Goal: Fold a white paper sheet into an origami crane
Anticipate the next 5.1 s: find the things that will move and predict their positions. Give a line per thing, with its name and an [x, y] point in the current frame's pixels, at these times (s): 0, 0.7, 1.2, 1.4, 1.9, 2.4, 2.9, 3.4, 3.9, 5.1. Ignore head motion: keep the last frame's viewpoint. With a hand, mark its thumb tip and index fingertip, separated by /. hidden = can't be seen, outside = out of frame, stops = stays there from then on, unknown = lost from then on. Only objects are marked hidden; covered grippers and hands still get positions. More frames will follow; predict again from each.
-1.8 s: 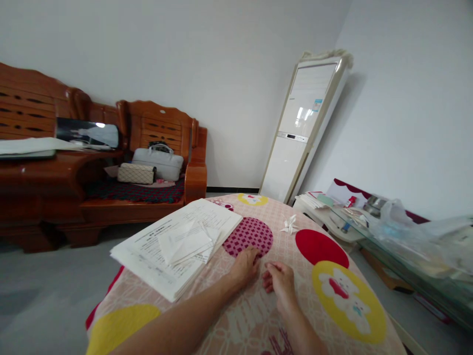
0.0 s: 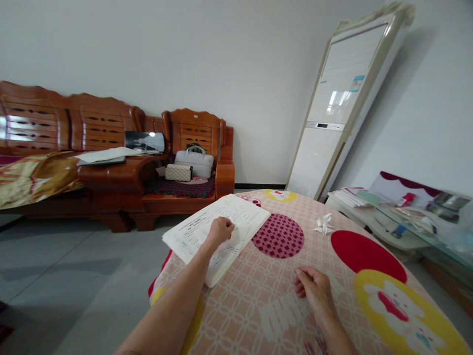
square white paper sheet: [228, 237] [232, 236] [233, 235] [233, 235] [232, 233] [290, 254] [284, 277] [292, 284] [296, 268] [296, 269]
left hand: [232, 226]/[233, 232] [228, 249]/[233, 229] [227, 249]/[231, 230] [226, 248]/[231, 231] [227, 233]/[228, 234] [279, 261]/[277, 262] [270, 250]/[276, 247] [279, 255]/[279, 245] [278, 241]/[268, 249] [277, 284]/[284, 282]
right hand: [296, 269]/[294, 276] [296, 268]/[294, 275] [296, 268]/[294, 274] [297, 269]/[294, 275] [297, 268]/[295, 276] [304, 273]/[306, 253] [304, 276]/[300, 263] [312, 271]/[313, 246] [311, 272]/[307, 277] [309, 288]/[304, 294]

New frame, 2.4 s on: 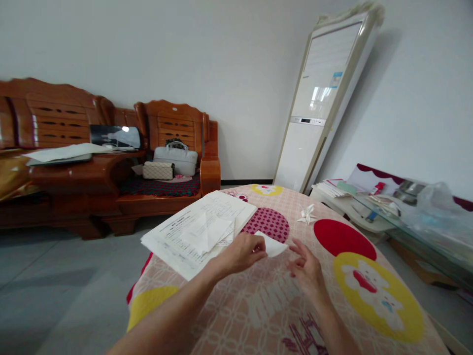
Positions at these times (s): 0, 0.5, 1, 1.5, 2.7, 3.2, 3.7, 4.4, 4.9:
square white paper sheet: [271, 246] [268, 268] [274, 274] [277, 258] [279, 259] [281, 275] stops
left hand: [263, 253]/[262, 254] [256, 244]/[261, 241] [264, 248]/[264, 239] [262, 235]/[253, 243] [263, 275]/[269, 273] [267, 267]/[261, 272] [264, 270]/[260, 272] stops
right hand: [288, 262]/[290, 243] [288, 265]/[285, 254] [294, 260]/[296, 236] [293, 260]/[291, 265] [293, 275]/[288, 282] [291, 280]/[297, 290] [289, 278]/[293, 286] [289, 274]/[292, 284] [289, 274]/[291, 283]

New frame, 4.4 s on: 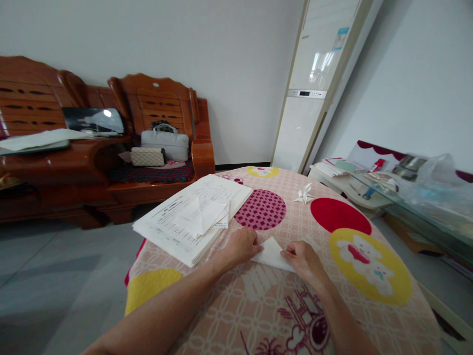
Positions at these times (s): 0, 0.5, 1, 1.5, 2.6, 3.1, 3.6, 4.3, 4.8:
square white paper sheet: [271, 254] [271, 254] [278, 257] stops
left hand: [259, 247]/[255, 249] [260, 247]/[255, 248] [272, 256]/[277, 255] [273, 265]/[278, 257] [272, 264]/[278, 252] [279, 267]/[278, 255] [274, 266]/[278, 250] [273, 267]/[279, 250] [274, 265]/[279, 257]
right hand: [284, 252]/[287, 260] [284, 251]/[287, 259] [288, 258]/[290, 261] [300, 268]/[298, 265] [291, 262]/[299, 268] [292, 263]/[297, 269] [293, 264]/[298, 270] [292, 263]/[297, 269] [289, 265]/[297, 270]

